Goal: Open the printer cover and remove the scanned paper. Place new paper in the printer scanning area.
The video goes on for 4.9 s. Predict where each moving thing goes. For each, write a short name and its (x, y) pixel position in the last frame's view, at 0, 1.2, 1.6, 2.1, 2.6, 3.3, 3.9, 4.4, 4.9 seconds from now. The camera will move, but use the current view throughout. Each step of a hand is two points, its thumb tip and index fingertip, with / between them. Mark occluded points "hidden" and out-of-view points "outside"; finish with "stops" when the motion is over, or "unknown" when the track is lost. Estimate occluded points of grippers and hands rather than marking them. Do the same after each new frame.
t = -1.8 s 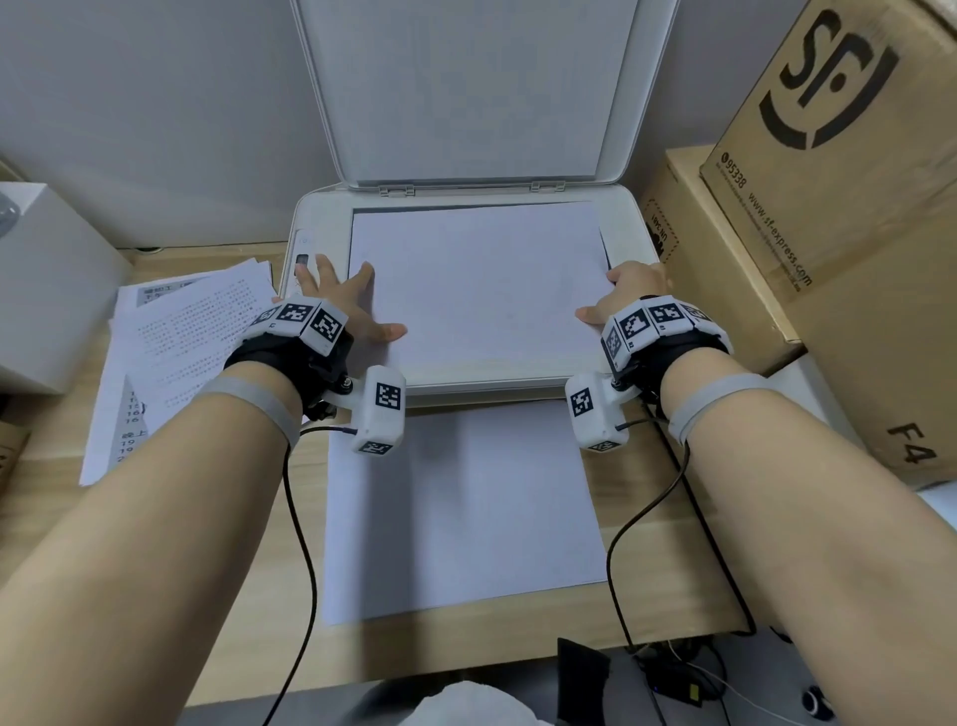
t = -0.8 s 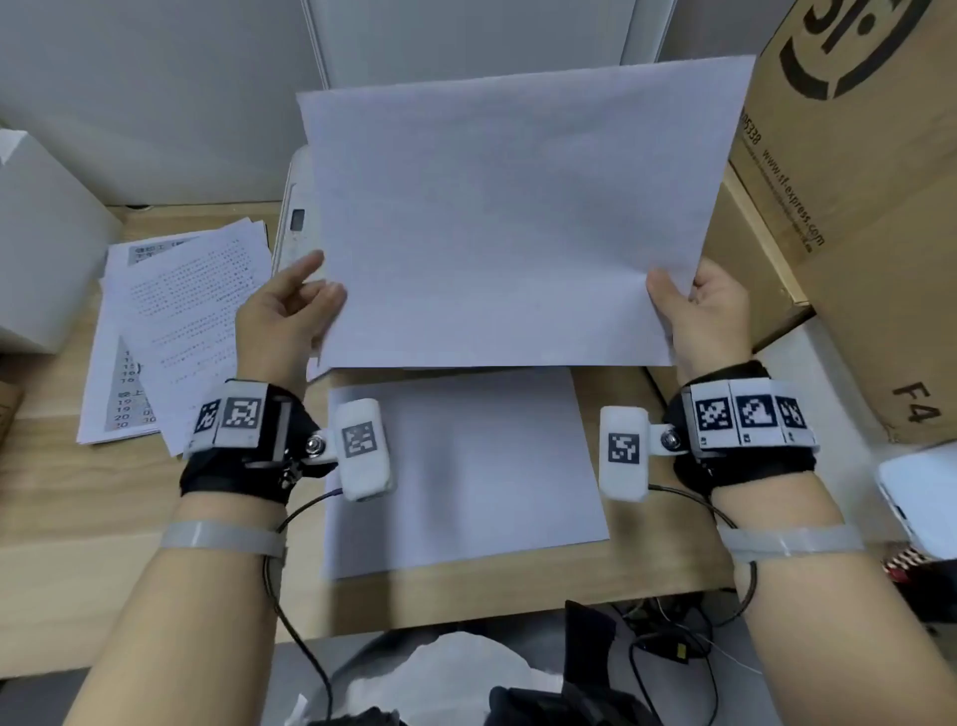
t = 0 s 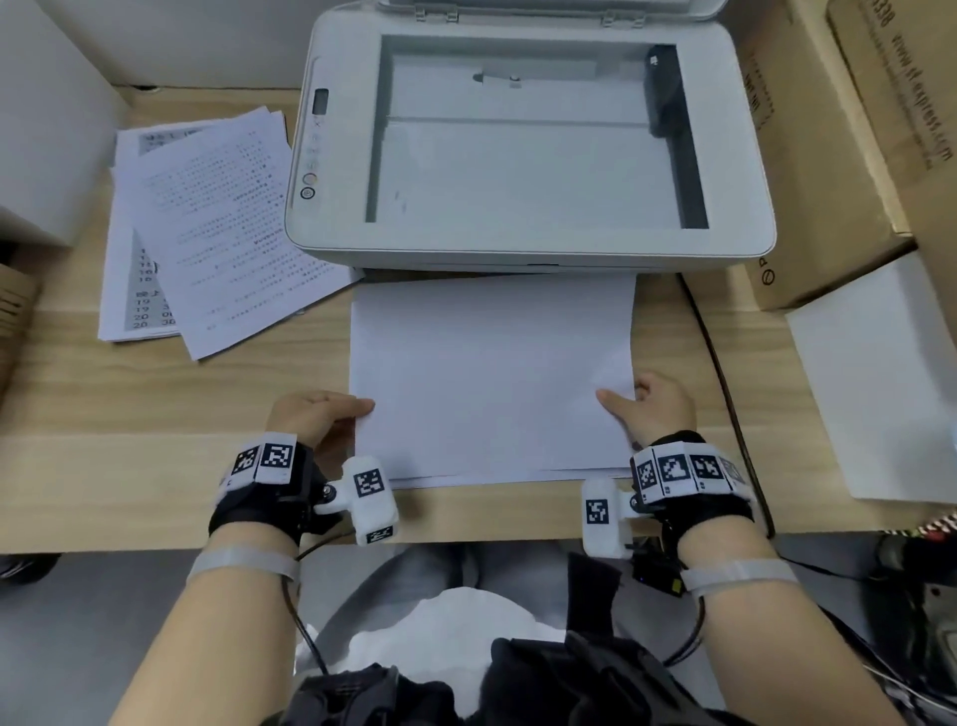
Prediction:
sheet with printed text: (232, 232) (145, 210) (142, 201) (24, 168) (263, 29) (524, 119) (532, 124) stops
left hand: (379, 412)/(367, 415) (182, 342)/(152, 336) (205, 327)/(191, 326) (109, 202)/(122, 208) (183, 155)/(163, 116) (393, 166)/(360, 85) (395, 194)/(379, 138) stops
right hand: (598, 390)/(606, 385) (295, 327)/(280, 290) (292, 323)/(292, 271) (225, 245)/(215, 244) (484, 66)/(480, 52) (662, 211)/(675, 156) (667, 211)/(672, 173) (674, 203)/(673, 172) (675, 200)/(674, 169)

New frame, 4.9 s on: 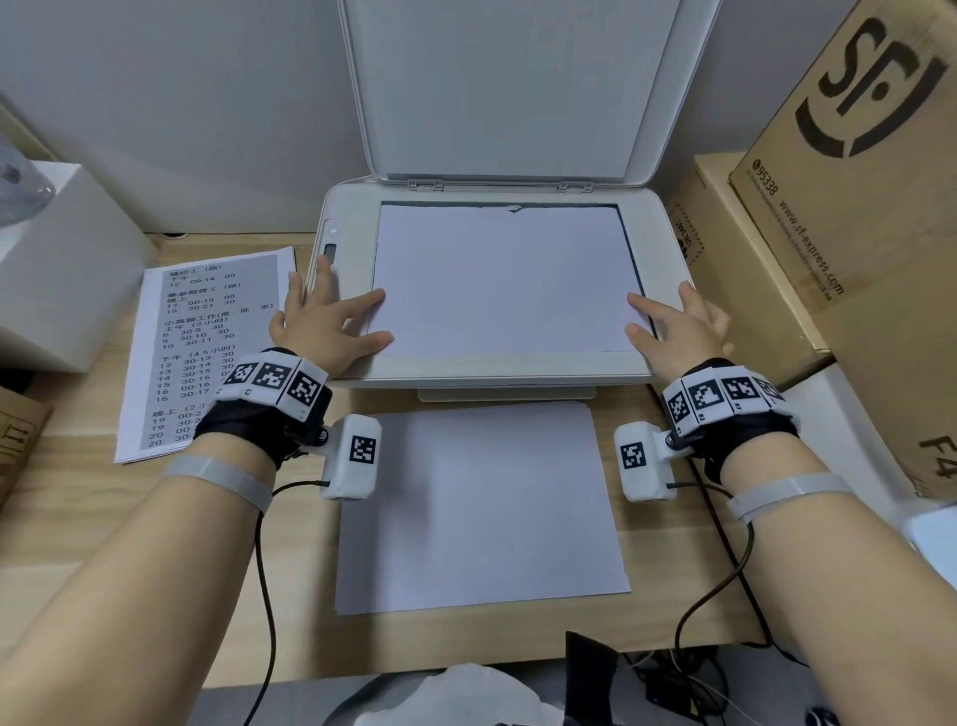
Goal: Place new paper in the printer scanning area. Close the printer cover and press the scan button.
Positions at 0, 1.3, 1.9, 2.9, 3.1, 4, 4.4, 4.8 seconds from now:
white printer cover: (520, 82) (520, 82) (520, 82) (520, 82) (520, 82) (520, 82) (520, 82) (525, 34)
left hand: (389, 331)/(379, 286) (391, 333)/(381, 287) (390, 333)/(382, 292) (391, 334)/(385, 296) (391, 331)/(383, 293) (389, 299)/(384, 267) (421, 43)/outside outside
right hand: (629, 325)/(626, 300) (413, 342)/(409, 300) (500, 295)/(519, 257) (466, 241)/(490, 223) (533, 230)/(563, 222) (616, 211)/(610, 246) (655, 51)/(691, 60) outside

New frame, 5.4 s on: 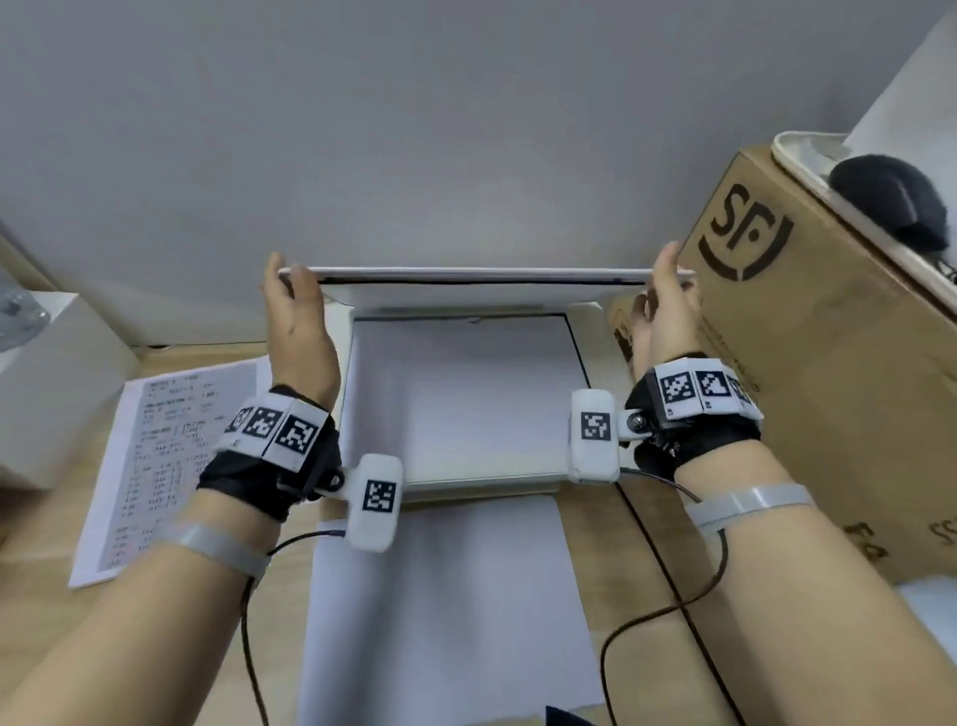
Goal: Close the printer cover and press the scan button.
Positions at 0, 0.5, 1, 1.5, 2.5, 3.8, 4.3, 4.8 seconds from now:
white printer cover: (481, 284) (467, 370) stops
left hand: (297, 260)/(276, 256) (374, 429)/(336, 423) (315, 417)/(301, 379) (261, 419)/(303, 382) (363, 426)/(285, 401) stops
right hand: (659, 249)/(664, 271) (612, 407)/(645, 385) (587, 412)/(619, 386) (587, 409)/(625, 380) (581, 400)/(625, 374) stops

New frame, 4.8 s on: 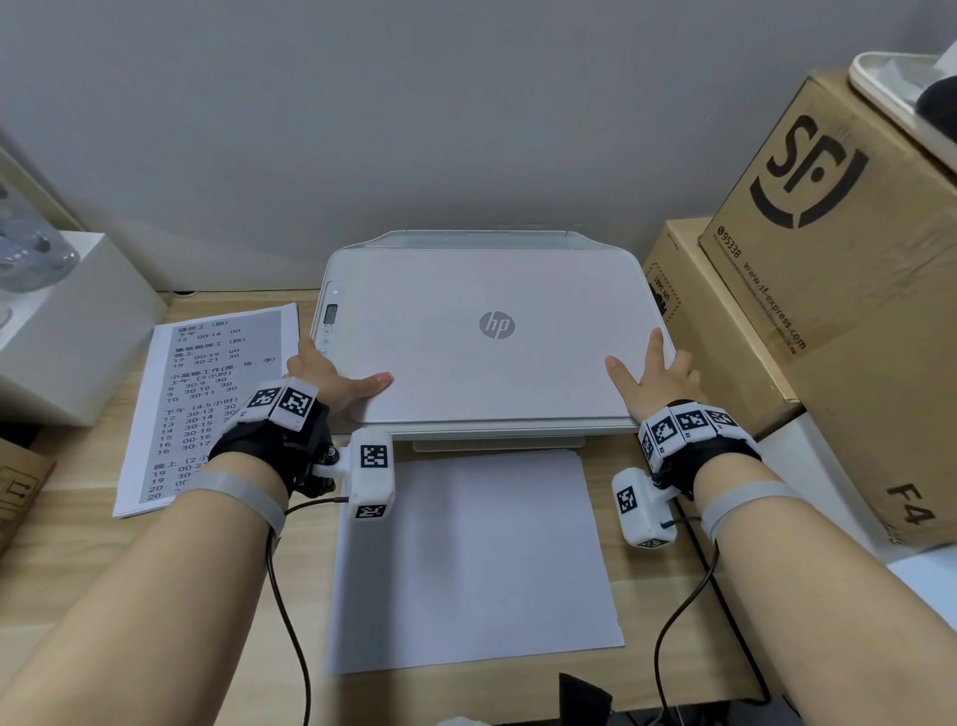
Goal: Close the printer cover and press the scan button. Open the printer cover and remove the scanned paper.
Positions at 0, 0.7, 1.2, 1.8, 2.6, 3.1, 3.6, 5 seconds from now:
sheet with printed text: hidden hidden hidden (497, 366) (497, 366) (497, 366) (495, 341) (512, 301)
white printer cover: (496, 326) (496, 326) (496, 327) (501, 290) (513, 145) (513, 137) (530, 216) (530, 216)
left hand: (386, 376)/(309, 349) (386, 377)/(309, 349) (387, 378)/(311, 330) (343, 288)/(345, 303) (358, 224)/(347, 155) (376, 218)/(332, 158) (415, 380)/(392, 311) (382, 336)/(359, 314)
right hand: (612, 357)/(658, 331) (611, 359)/(665, 330) (610, 372)/(673, 343) (713, 288)/(683, 312) (646, 147)/(666, 148) (607, 206)/(645, 187) (585, 352)/(622, 320) (629, 356)/(641, 338)

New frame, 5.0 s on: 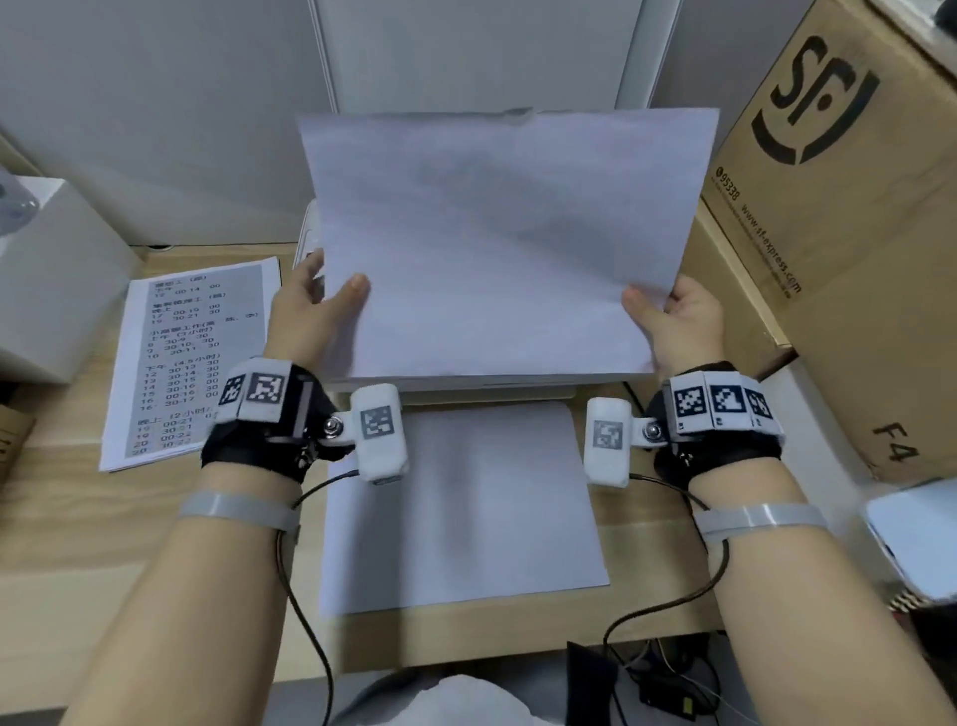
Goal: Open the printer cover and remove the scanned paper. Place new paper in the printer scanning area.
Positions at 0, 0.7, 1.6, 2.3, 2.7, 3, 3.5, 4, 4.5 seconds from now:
sheet with printed text: (501, 247) (469, 471) (456, 494) (466, 498) stops
sheet with gray timetable: (191, 356) (191, 356) (191, 356) (191, 356) (192, 350) (188, 349) (163, 347) (187, 279) (470, 283)
left hand: (363, 278)/(339, 257) (344, 493)/(352, 515) (328, 504)/(323, 501) (120, 423)/(81, 420) (130, 424)/(102, 415) (119, 420)/(102, 421) (87, 374)/(85, 396) (77, 265)/(124, 282) (387, 320)/(389, 290)
right hand: (620, 298)/(633, 276) (572, 491)/(576, 500) (547, 455)/(557, 445) (263, 412)/(260, 388) (268, 412)/(269, 393) (265, 416)/(266, 395) (207, 441)/(228, 382) (254, 320)/(253, 303) (553, 278)/(582, 237)

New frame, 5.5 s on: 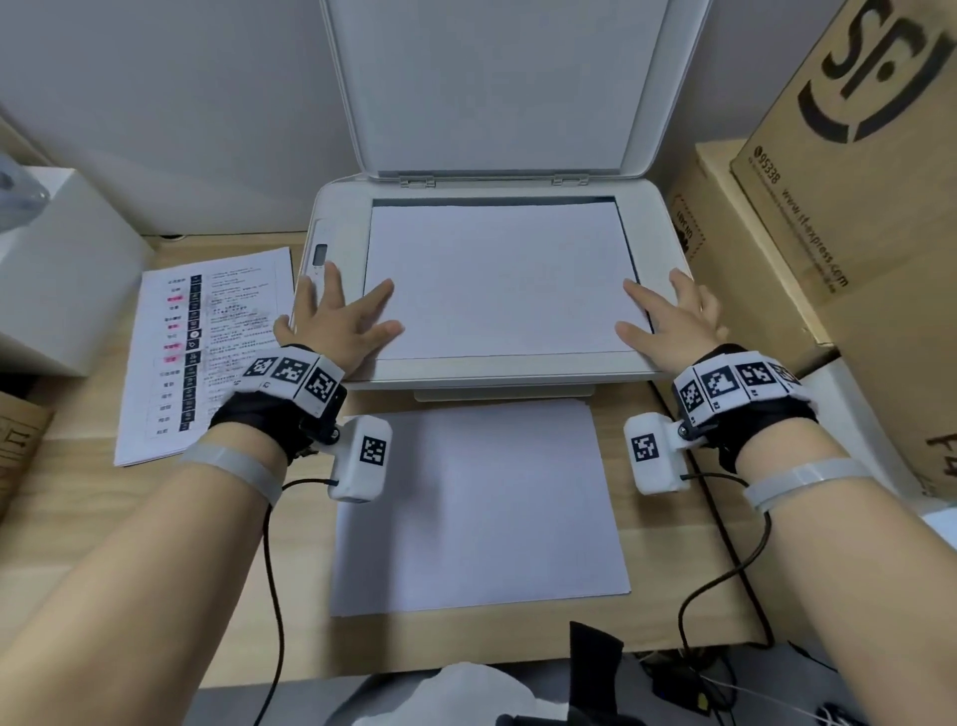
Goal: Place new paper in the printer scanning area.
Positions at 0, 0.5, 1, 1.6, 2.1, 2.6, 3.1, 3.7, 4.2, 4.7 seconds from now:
left hand: (400, 321)/(388, 280) (387, 322)/(382, 285) (393, 331)/(381, 283) (391, 339)/(379, 283) (387, 339)/(379, 283) (385, 340)/(379, 288) (384, 341)/(381, 294) (386, 334)/(383, 287) stops
right hand: (617, 322)/(624, 285) (616, 327)/(629, 284) (614, 324)/(631, 282) (616, 324)/(632, 283) (614, 326)/(633, 284) (615, 326)/(631, 286) (614, 327)/(633, 286) (432, 335)/(437, 304) (435, 268)/(464, 247) (552, 240)/(575, 238)

